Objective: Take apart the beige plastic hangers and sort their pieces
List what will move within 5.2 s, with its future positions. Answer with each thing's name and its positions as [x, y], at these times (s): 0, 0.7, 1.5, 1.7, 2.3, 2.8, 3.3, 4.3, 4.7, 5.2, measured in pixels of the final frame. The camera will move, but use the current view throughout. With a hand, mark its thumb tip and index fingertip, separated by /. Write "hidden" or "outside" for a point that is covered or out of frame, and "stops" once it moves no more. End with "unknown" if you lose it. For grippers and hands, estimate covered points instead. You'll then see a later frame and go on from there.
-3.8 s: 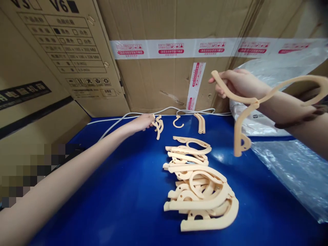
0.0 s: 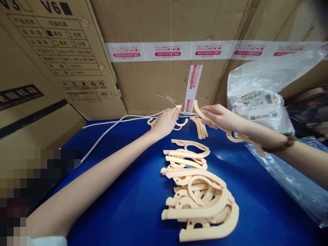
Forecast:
beige folding hanger: [220, 126] [185, 106] [188, 120] [186, 123] hidden hidden hidden hidden hidden hidden
beige folding hanger: [193, 146] [193, 146] [193, 146] [193, 146] [193, 146] [193, 146] [193, 146] [193, 146] [193, 146] [192, 134]
beige hanger hook: [179, 118] hidden hidden hidden [176, 125] stops
beige hanger arm: hidden hidden hidden hidden [211, 113] [213, 116] [207, 126] hidden hidden hidden
left hand: [180, 110]/[180, 119] [181, 113]/[184, 117] [183, 121]/[186, 127] [184, 123]/[186, 131] [167, 115]/[163, 123] [167, 126]/[164, 117] [169, 126]/[167, 117] [182, 128]/[179, 126] [179, 145]/[179, 140] [180, 119]/[183, 119]
right hand: [198, 111]/[198, 120] [208, 102]/[210, 99] [193, 123]/[196, 122] [199, 126]/[194, 126] [214, 104]/[211, 110] [218, 120]/[217, 116] [207, 124]/[207, 125] [191, 126]/[198, 121] [188, 136]/[186, 137] [185, 122]/[185, 125]

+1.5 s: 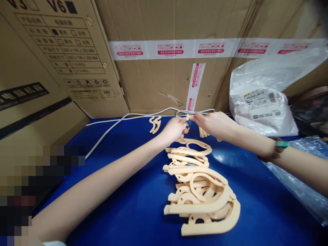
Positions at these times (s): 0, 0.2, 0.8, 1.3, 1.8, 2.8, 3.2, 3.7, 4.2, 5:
beige folding hanger: [196, 146] [196, 146] [196, 146] [196, 146] [196, 146] [196, 146] [196, 146] [194, 132] [201, 122] [238, 120]
beige hanger arm: hidden hidden [213, 111] [215, 114] [209, 125] hidden hidden hidden hidden [206, 125]
left hand: [185, 119]/[188, 125] [186, 121]/[188, 129] [169, 113]/[165, 121] [168, 124]/[166, 115] [171, 124]/[169, 116] [183, 127]/[180, 125] [181, 143]/[180, 138] [182, 118]/[185, 118] [186, 91]/[186, 101] [162, 113]/[160, 119]
right hand: [195, 121]/[198, 121] [201, 125]/[196, 124] [216, 103]/[213, 109] [220, 119]/[219, 114] [209, 123]/[209, 124] [193, 124]/[200, 120] [190, 134]/[188, 136] [187, 120]/[187, 123] [192, 96]/[191, 91] [201, 101]/[194, 107]

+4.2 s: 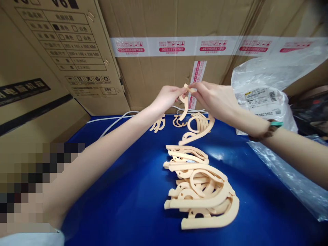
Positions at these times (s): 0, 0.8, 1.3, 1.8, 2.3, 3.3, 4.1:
beige folding hanger: [201, 120] [238, 118] [183, 105] [184, 116] [174, 116] [168, 117] [184, 112]
beige hanger arm: hidden hidden hidden hidden [215, 116] [207, 124] [208, 125]
left hand: [186, 89]/[187, 98] [162, 111]/[160, 117] [186, 112]/[189, 113] [190, 121]/[197, 115] [183, 116]/[181, 121] [172, 105]/[175, 117] [178, 105]/[175, 116]
right hand: [193, 94]/[192, 89] [202, 99]/[195, 105] [210, 97]/[215, 93] [205, 116]/[199, 113] [211, 111]/[212, 114] [192, 122]/[207, 118] [188, 108]/[190, 114]

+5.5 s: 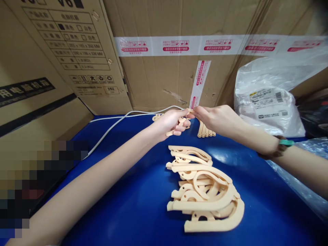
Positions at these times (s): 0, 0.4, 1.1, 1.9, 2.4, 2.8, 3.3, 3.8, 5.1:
beige folding hanger: [208, 186] [208, 186] [208, 186] [208, 186] [208, 186] [221, 161] [228, 146] [267, 125] [188, 112]
beige hanger end piece: hidden [168, 124] [153, 121] [148, 127] stops
beige hanger arm: hidden [214, 107] [217, 126] [215, 125] [215, 124] [215, 124] [215, 124] [215, 124] hidden
beige hanger end piece: hidden hidden hidden hidden hidden hidden [187, 137] [160, 122] hidden
left hand: [189, 111]/[193, 119] [172, 108]/[175, 117] [181, 128]/[184, 122] [186, 126]/[184, 125] [186, 126]/[182, 124] [198, 124]/[195, 129] [190, 109]/[191, 127] [165, 106]/[164, 117] [188, 115]/[191, 117]
right hand: [198, 117]/[196, 118] [207, 103]/[208, 112] [222, 129]/[215, 130] [220, 127]/[215, 127] [198, 170]/[196, 166] [202, 131]/[201, 132] [203, 119]/[203, 120] [217, 104]/[211, 114] [206, 118]/[206, 110]

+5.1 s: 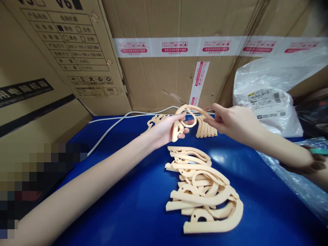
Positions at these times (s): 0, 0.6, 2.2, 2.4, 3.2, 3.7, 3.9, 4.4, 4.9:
beige folding hanger: [187, 113] [187, 118] [192, 109] [190, 116] [188, 111] [193, 107] [192, 109] [224, 128] [197, 106]
left hand: [187, 116]/[190, 118] [191, 132]/[196, 131] [199, 116]/[198, 118] [199, 103]/[200, 112] [179, 105]/[169, 116] [182, 107]/[172, 120] [185, 106]/[179, 122] [186, 117]/[182, 123] [187, 114]/[191, 118]
right hand: [205, 119]/[205, 111] [204, 120]/[202, 123] [209, 119]/[207, 118] [197, 114]/[195, 125] [200, 110]/[199, 114] [204, 110]/[201, 109] [206, 116]/[204, 116] [213, 105]/[209, 108] [214, 102]/[223, 97]

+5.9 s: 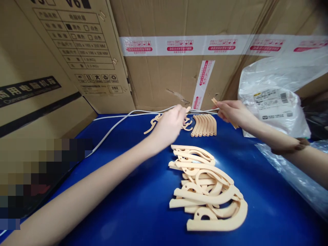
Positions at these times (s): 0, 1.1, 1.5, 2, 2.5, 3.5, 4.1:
beige folding hanger: [208, 182] [208, 182] [208, 182] [208, 182] [213, 168] hidden [187, 112]
beige hanger end piece: [186, 113] [155, 123] [159, 121] hidden hidden hidden hidden
beige hanger arm: [224, 113] [219, 124] stops
left hand: [182, 109]/[185, 118] [151, 129]/[154, 118] [158, 126]/[160, 115] [183, 151]/[186, 142] [193, 150]/[189, 145] [165, 110]/[163, 117] [192, 125]/[191, 124]
right hand: [217, 103]/[213, 111] [224, 130]/[218, 129] [222, 131]/[216, 130] [220, 130]/[215, 128] [201, 149]/[197, 149] unknown

